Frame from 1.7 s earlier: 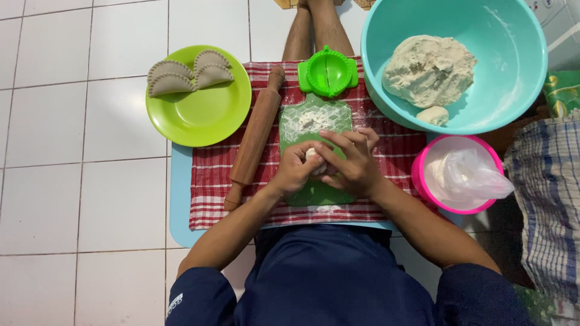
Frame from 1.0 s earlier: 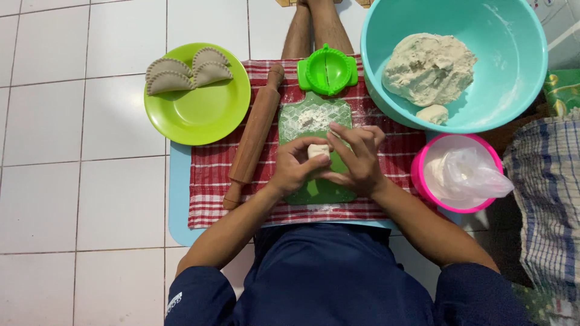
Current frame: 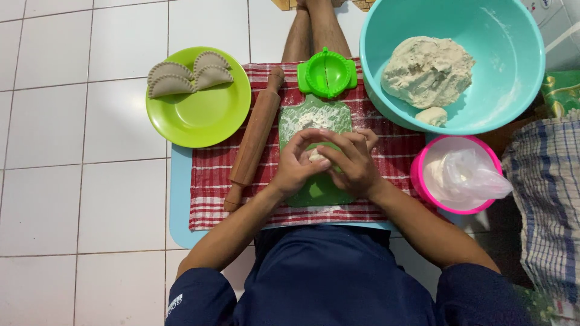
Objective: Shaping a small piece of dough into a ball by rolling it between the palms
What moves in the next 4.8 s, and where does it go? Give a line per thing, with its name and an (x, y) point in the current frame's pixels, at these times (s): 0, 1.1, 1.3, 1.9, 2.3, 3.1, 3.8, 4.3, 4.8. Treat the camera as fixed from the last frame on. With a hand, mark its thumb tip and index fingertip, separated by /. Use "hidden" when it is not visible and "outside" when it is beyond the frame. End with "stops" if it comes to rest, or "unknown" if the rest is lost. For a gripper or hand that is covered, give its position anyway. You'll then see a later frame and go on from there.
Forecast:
small piece of white dough: (317, 158) (306, 164) (309, 164) (313, 164) (321, 159) (318, 160) (308, 166) (300, 161) (302, 163)
left hand: (329, 162)/(322, 131) (304, 145)/(317, 147) (310, 147)/(313, 148) (311, 156)/(319, 137) (334, 169)/(328, 139) (328, 162)/(333, 158) (330, 172)/(323, 171) (326, 166)/(312, 163) (325, 173)/(308, 157)
right hand: (317, 162)/(316, 146) (302, 185)/(308, 161) (299, 192)/(304, 167) (305, 177)/(314, 140) (322, 161)/(320, 145) (318, 172)/(320, 147) (312, 181)/(314, 153) stops

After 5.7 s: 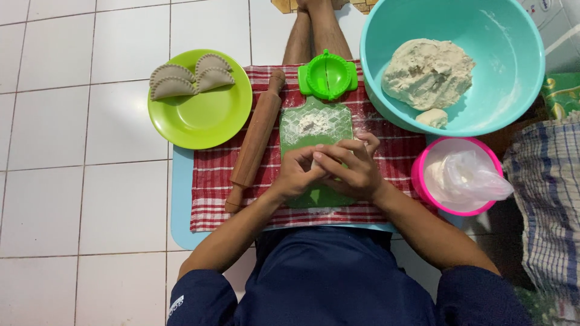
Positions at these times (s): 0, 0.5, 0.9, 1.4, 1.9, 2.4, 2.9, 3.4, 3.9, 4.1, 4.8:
small piece of white dough: (316, 166) (325, 167) (323, 160) (317, 160) (302, 162) (311, 161) (317, 164) (314, 158) (318, 158) (315, 158) (321, 160)
left hand: (329, 169)/(329, 154) (321, 155)/(329, 141) (328, 169)/(330, 141) (321, 156)/(331, 147) (319, 154)/(322, 155) (321, 163)/(323, 144) (334, 181)/(333, 135) (325, 154)/(329, 144) (330, 167)/(329, 143) (324, 157)/(326, 145) (331, 163)/(327, 144)
right hand: (318, 168)/(316, 157) (317, 176)/(320, 154) (321, 167)/(321, 155) (318, 176)/(320, 154) (320, 177)/(321, 149) (311, 176)/(312, 145) (318, 168)/(317, 153) (311, 179)/(319, 143) (323, 162)/(322, 151) (314, 172)/(325, 139) (319, 165)/(324, 142)

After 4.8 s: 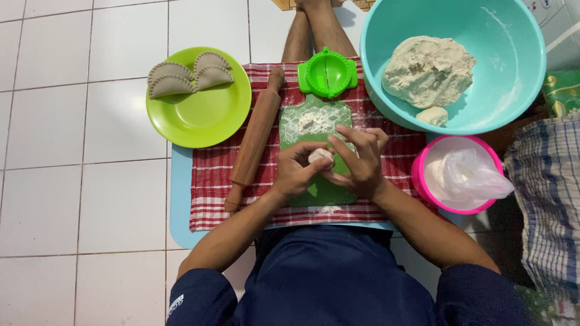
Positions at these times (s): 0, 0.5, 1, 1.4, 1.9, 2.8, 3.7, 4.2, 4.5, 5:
small piece of white dough: (321, 158) (318, 159) (316, 160) (318, 156) (321, 155) (322, 156) (297, 163) (322, 167) (322, 160) (322, 154)
left hand: (330, 161)/(326, 141) (329, 160)/(326, 145) (333, 165)/(324, 146) (323, 152)/(327, 139) (320, 150)/(323, 137) (321, 153)/(329, 140) (317, 155)/(314, 159) (317, 152)/(333, 137) (316, 149)/(325, 144) (319, 152)/(324, 138)
right hand: (318, 163)/(323, 140) (314, 167)/(318, 143) (322, 157)/(326, 152) (314, 167)/(327, 147) (319, 169)/(325, 143) (319, 165)/(327, 143) (313, 183)/(321, 150) (314, 166)/(316, 153) (310, 170)/(318, 146) (313, 168)/(320, 140)

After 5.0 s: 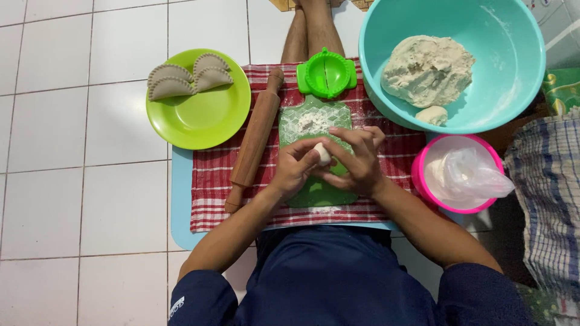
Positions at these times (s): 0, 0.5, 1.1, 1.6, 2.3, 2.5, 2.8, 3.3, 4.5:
small piece of white dough: (322, 154) (322, 156) (323, 155) (321, 161) (325, 170) (326, 170) (323, 165) (322, 155) (294, 163)
left hand: (318, 152)/(324, 138) (327, 161)/(324, 141) (327, 160)/(325, 132) (329, 164)/(331, 157) (330, 175)/(331, 155) (329, 172)/(327, 153) (326, 162)/(321, 146) (326, 159)/(323, 142) (316, 160)/(302, 172)
right hand: (313, 168)/(320, 140) (317, 169)/(324, 143) (316, 160)/(324, 142) (316, 161)/(318, 147) (321, 166)/(322, 161) (320, 166)/(322, 161) (311, 170)/(316, 153) (314, 163)/(321, 138) (317, 175)/(319, 142)

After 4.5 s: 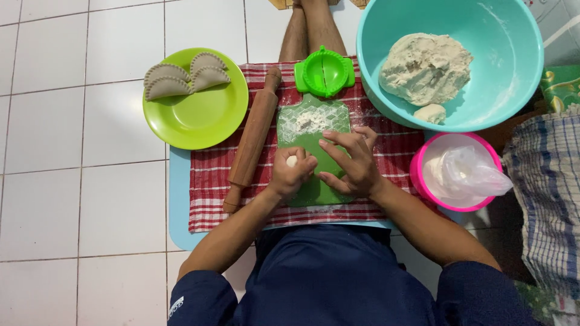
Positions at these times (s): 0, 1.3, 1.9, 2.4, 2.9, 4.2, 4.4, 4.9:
small piece of white dough: (293, 162) (320, 163) (322, 161) (319, 162) (320, 159) (318, 155) (302, 152) (293, 161)
left hand: (314, 159)/(301, 172) (320, 162)/(330, 148) (331, 173)/(331, 152) (324, 157)/(329, 156) (329, 165)/(331, 151) (322, 152)/(329, 140) (317, 153)/(317, 147) (319, 159)/(300, 169)

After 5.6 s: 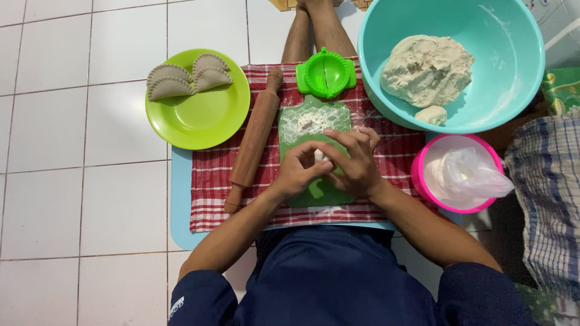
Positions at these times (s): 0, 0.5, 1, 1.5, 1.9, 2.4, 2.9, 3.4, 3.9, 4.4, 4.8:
small piece of white dough: (321, 158) (324, 162) (323, 164) (323, 160) (329, 159) (324, 156) (301, 158) (298, 165) (296, 165) hidden hidden
left hand: (331, 168)/(330, 144) (319, 154)/(330, 146) (328, 165)/(330, 150) (330, 165)/(330, 146) (325, 164)/(333, 140) (317, 155)/(326, 140) (315, 150)/(315, 151) (315, 159)/(302, 175) (297, 148)/(299, 169) (304, 154)/(302, 174) (308, 147)/(309, 155)
right hand: (320, 161)/(316, 143) (318, 164)/(318, 147) (317, 164)/(317, 146) (318, 163)/(319, 142) (324, 165)/(325, 147) (316, 170)/(320, 144) (324, 168)/(326, 147) (326, 161)/(334, 164) stops

